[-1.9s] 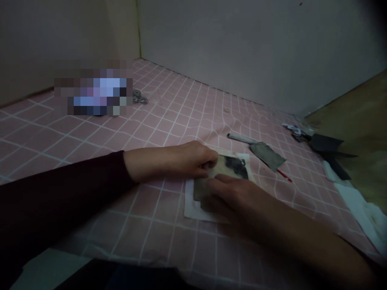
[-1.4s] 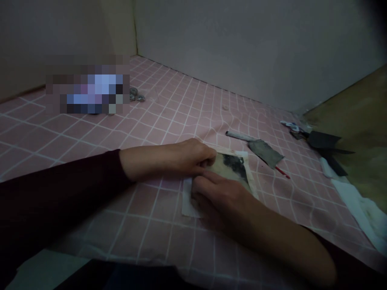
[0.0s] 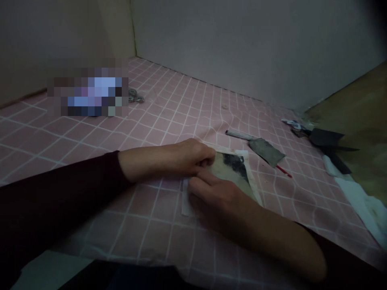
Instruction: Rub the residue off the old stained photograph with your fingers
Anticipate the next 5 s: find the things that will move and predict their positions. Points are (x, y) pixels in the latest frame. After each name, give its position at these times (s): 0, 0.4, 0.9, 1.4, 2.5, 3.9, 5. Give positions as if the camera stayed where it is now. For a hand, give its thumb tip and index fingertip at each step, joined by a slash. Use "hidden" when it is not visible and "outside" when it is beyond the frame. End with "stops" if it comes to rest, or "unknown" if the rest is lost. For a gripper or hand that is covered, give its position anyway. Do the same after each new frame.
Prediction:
right hand: (212, 197)/(210, 203) (214, 203)/(207, 207) (215, 196)/(208, 198) (213, 197)/(205, 201) (214, 201)/(212, 207) (214, 196)/(213, 204) (214, 176)/(213, 183)

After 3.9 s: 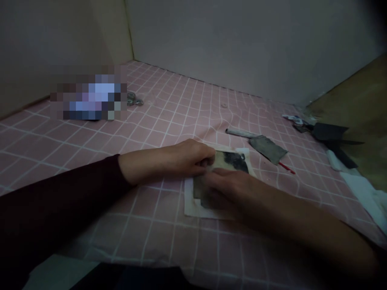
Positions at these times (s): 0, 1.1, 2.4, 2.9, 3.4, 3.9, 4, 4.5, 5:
right hand: (214, 195)/(214, 203) (214, 175)/(213, 182) (225, 189)/(223, 194) (226, 185)/(230, 191) (227, 181)/(231, 188) (219, 180)/(219, 185) (218, 181)/(219, 185) (214, 176)/(215, 183) (210, 185)/(211, 191)

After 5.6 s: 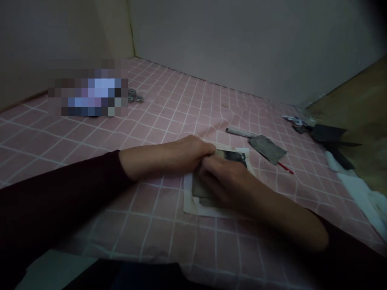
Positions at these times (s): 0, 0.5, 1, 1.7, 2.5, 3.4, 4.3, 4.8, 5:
small pale beige piece: hidden hidden hidden hidden hidden hidden (216, 174) (216, 165) (218, 166)
left hand: (203, 160)/(204, 166) (204, 161)/(203, 167) (203, 161)/(204, 166) (207, 161)/(204, 167) (204, 161)/(205, 166) (205, 158)/(204, 166) (211, 163)/(213, 168) (211, 164)/(217, 170) (209, 163)/(216, 167)
right hand: (206, 178)/(208, 186) (201, 184)/(206, 194) (201, 190)/(205, 199) (203, 175)/(203, 183) (203, 187)/(203, 196) (207, 180)/(207, 187) (213, 169)/(217, 170) (217, 163)/(214, 163) (218, 161)/(216, 162)

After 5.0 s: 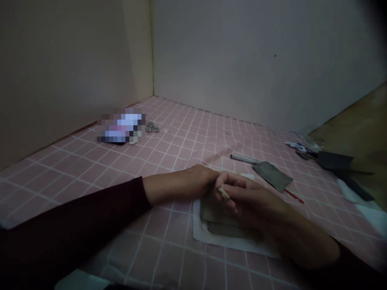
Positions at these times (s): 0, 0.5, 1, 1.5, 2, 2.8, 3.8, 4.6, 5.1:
small pale beige piece: (224, 193) (231, 189) (237, 182) (233, 179) (231, 176) hidden hidden hidden hidden
left hand: (215, 188)/(223, 193) (221, 202)/(228, 198) (225, 208)/(227, 214) (242, 254)/(223, 237) (240, 259)/(227, 234) outside/(236, 236) (251, 286)/(237, 247) outside/(238, 257) unknown
right hand: (223, 189)/(221, 189) (228, 182)/(231, 188) (235, 175)/(235, 180) (233, 172)/(233, 177) (232, 174)/(231, 176) (218, 190)/(220, 192) (206, 184)/(209, 190) (205, 197)/(213, 203) (205, 194)/(212, 202)

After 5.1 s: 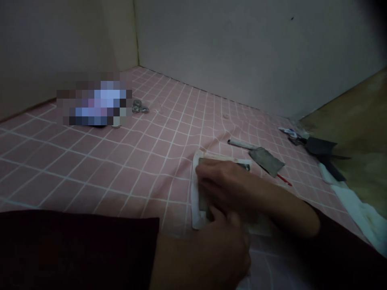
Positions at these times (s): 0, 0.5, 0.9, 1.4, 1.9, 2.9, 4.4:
right hand: (204, 183)/(212, 191) (206, 182)/(213, 189) (206, 187)/(213, 195) (209, 182)/(213, 190) (208, 186)/(214, 194) (205, 174)/(211, 179) (204, 180)/(212, 188)

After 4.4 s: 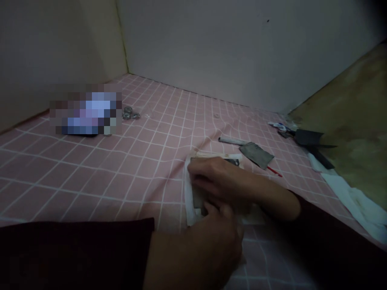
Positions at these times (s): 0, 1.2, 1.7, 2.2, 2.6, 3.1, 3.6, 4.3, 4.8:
left hand: (230, 248)/(221, 229) (234, 253)/(221, 227) (234, 247)/(224, 226) (235, 250)/(222, 224) (234, 250)/(224, 224) (231, 250)/(221, 230) (229, 249)/(220, 231) (241, 253)/(225, 220) (241, 244)/(222, 219)
right hand: (196, 180)/(204, 187) (196, 185)/(204, 191) (197, 168)/(200, 174) (204, 178)/(211, 183) (203, 176)/(208, 182) (201, 191)/(211, 195) (202, 189)/(210, 196) (225, 171)/(225, 170) (227, 170)/(225, 168)

